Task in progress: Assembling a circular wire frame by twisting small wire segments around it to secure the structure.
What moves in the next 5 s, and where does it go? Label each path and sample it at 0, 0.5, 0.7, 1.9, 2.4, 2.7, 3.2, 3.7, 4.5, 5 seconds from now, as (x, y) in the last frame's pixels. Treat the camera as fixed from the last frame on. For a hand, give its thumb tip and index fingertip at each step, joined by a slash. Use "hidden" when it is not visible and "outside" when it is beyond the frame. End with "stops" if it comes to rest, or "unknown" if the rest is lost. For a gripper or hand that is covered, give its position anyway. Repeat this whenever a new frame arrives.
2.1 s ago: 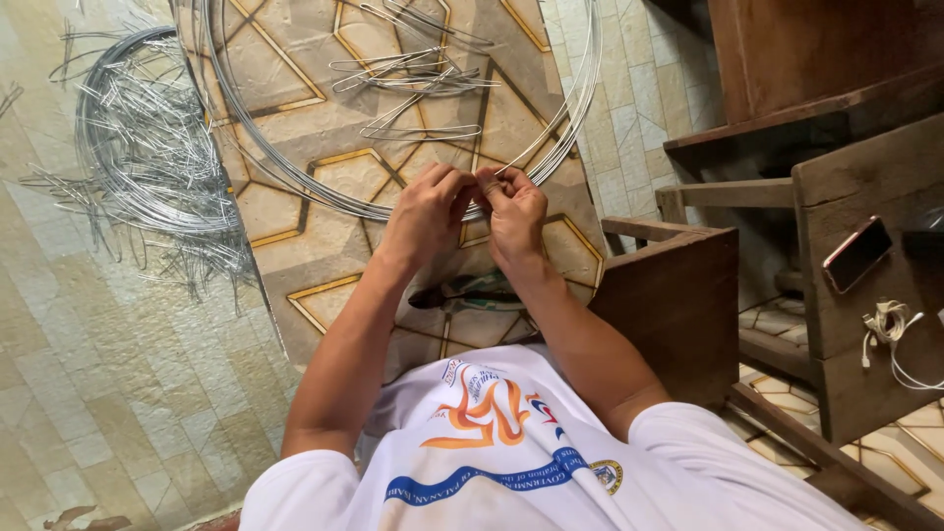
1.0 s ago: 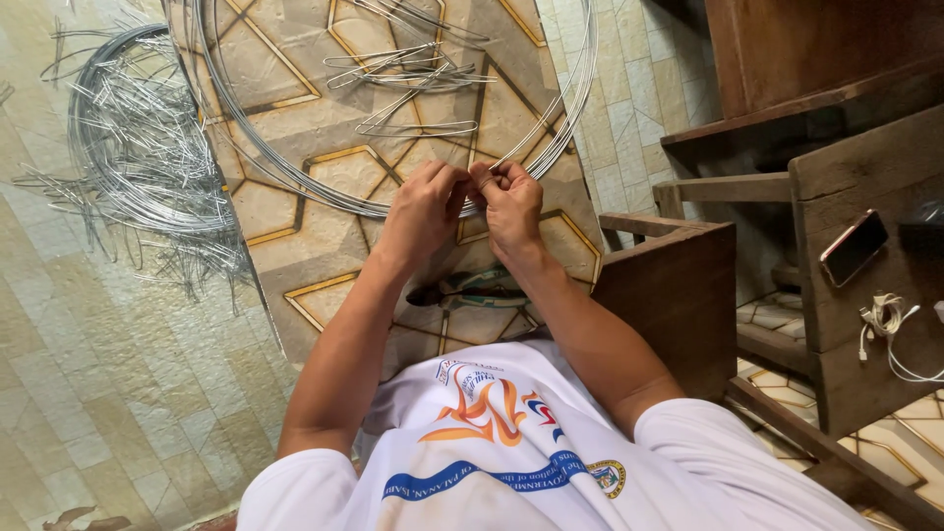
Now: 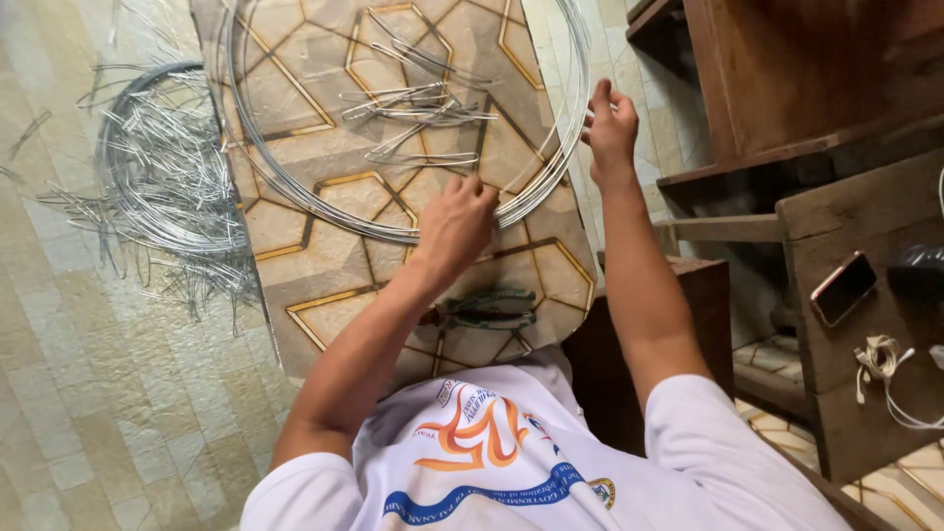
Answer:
large silver wire hoop: (407, 86) (423, 73) (414, 87) (388, 101) (388, 114) (391, 118) (388, 119) (385, 121) (384, 120) (384, 112)
green-handled cutting pliers: (481, 310) (481, 310) (481, 310) (481, 310) (483, 299) (503, 260) (496, 249) stops
left hand: (477, 206)/(487, 201) (438, 240)/(446, 228) (370, 241)/(375, 242) (420, 224)/(420, 220) (417, 217)/(420, 213) (417, 213)/(420, 211) (418, 214)/(421, 214) (417, 214)/(420, 214) (433, 218)/(432, 211) (454, 210)/(454, 210)
right hand: (607, 81)/(599, 92) (605, 97)/(593, 107) (557, 168)/(555, 178) (471, 307)/(480, 271) (502, 318)/(506, 308) (520, 266)/(513, 282) (510, 257)/(510, 276) (505, 264)/(509, 282) (497, 266)/(497, 277) (503, 269)/(499, 273)

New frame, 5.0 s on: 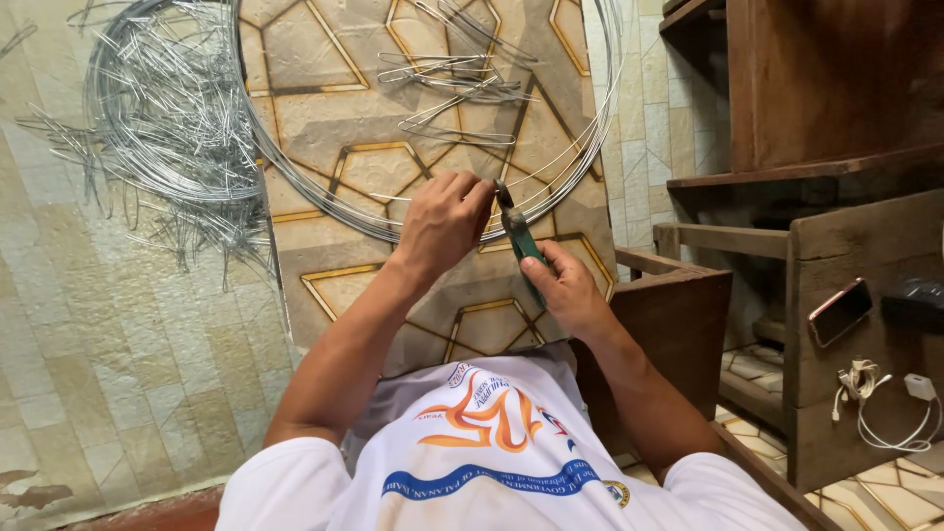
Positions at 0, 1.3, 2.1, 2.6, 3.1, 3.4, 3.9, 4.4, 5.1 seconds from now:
green-handled cutting pliers: (521, 236) (521, 241) (520, 242) (528, 245) (528, 246) (527, 245) (527, 242) (524, 275) (509, 290)
right hand: (528, 260)/(521, 263) (527, 259)/(526, 267) (521, 260)/(530, 248) (503, 291)/(527, 267) (502, 274)/(525, 271) (505, 265)/(524, 272) (516, 258)/(536, 274) (528, 299)/(529, 261) (616, 103)/(638, 74)

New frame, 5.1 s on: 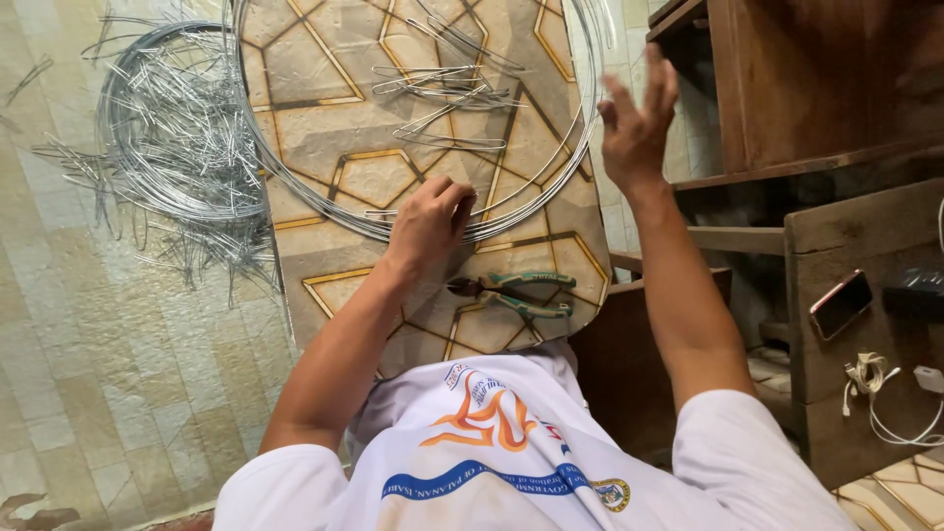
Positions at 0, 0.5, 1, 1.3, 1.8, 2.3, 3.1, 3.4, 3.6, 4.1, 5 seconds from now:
short folded wire piece: (466, 143) hidden hidden hidden (442, 149) (443, 152) (454, 151) (455, 152) (456, 150) (453, 151) (447, 152)
left hand: (471, 200)/(471, 196) (493, 121)/(496, 121) (492, 153)/(492, 155) (492, 141)/(493, 138) (410, 138)/(409, 134) (424, 141)/(424, 131) (435, 151)/(436, 141) stops
right hand: (598, 101)/(617, 72) (523, 159)/(522, 147) (533, 158)/(528, 143) (533, 158)/(530, 143) (495, 164)/(504, 158) (476, 161)/(483, 154) (480, 156)/(487, 157) (479, 158)/(485, 158) (479, 158)/(485, 157) (474, 162)/(478, 148) (460, 163)/(460, 159)

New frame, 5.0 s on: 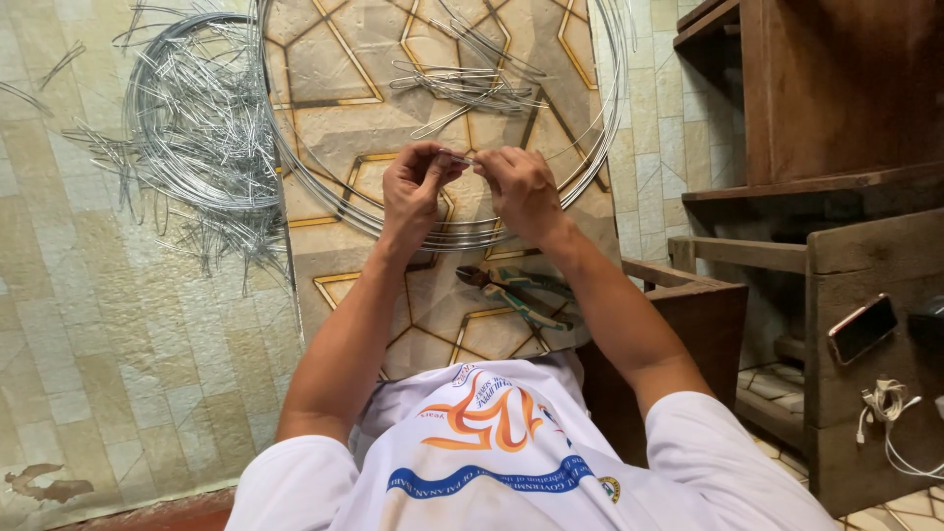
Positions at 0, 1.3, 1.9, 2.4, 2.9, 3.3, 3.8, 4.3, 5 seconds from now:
left hand: (447, 153)/(447, 150) (470, 167)/(470, 153) (481, 174)/(480, 161) (455, 161)/(458, 154) (461, 162)/(462, 153) (461, 161)/(462, 153) (460, 161)/(461, 153) stops
right hand: (476, 169)/(475, 165) (481, 170)/(482, 173) (480, 171)/(479, 174) (492, 168)/(491, 155) stops

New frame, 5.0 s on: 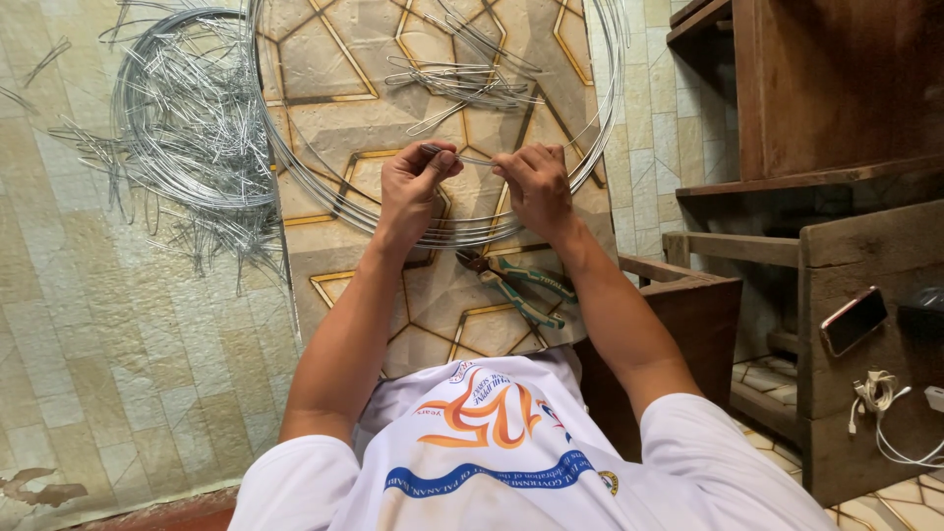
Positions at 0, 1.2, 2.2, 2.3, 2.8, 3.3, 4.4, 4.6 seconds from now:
short folded wire piece: (456, 156) (436, 157) (433, 155) (432, 156) (423, 148) (411, 149) stops
left hand: (451, 154)/(453, 147) (473, 169)/(474, 154) (461, 164)/(462, 154) stops
right hand: (495, 166)/(491, 162) (478, 169)/(469, 167) (479, 176)/(476, 149) (483, 173)/(481, 148) (487, 167)/(484, 166) (485, 170)/(479, 159) (487, 167)/(480, 167) (487, 166)/(479, 166)

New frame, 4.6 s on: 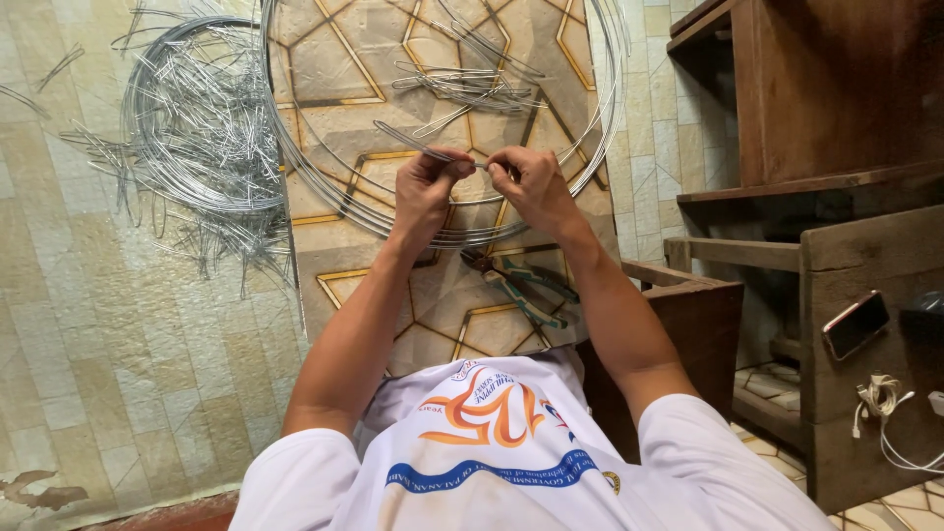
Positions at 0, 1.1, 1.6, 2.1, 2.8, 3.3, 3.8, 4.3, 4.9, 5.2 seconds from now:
large silver wire hoop: (443, 86) (465, 78) (478, 77) (475, 78) (460, 85) (478, 85) stops
short folded wire piece: (420, 148) (342, 115) hidden hidden hidden hidden hidden hidden hidden hidden
small bunch of bent wire pieces: (469, 89) (469, 89) (485, 65) outside stops
left hand: (468, 162)/(468, 156) (347, 108)/(359, 100) (473, 97)/(474, 90) (426, 138)/(432, 117) (402, 204)/(406, 194) (348, 149)/(350, 135) (325, 84)/(327, 70) (352, 147)/(368, 94) (368, 134)/(347, 101) (435, 153)/(435, 144)
right hand: (491, 166)/(484, 167) (488, 180)/(489, 181) (491, 185)/(491, 183) (490, 180)/(489, 179) (536, 196)/(537, 190) (486, 245)/(483, 240) (422, 254)/(424, 248) (428, 237)/(429, 237) (517, 205)/(514, 204) (516, 215)/(513, 212)

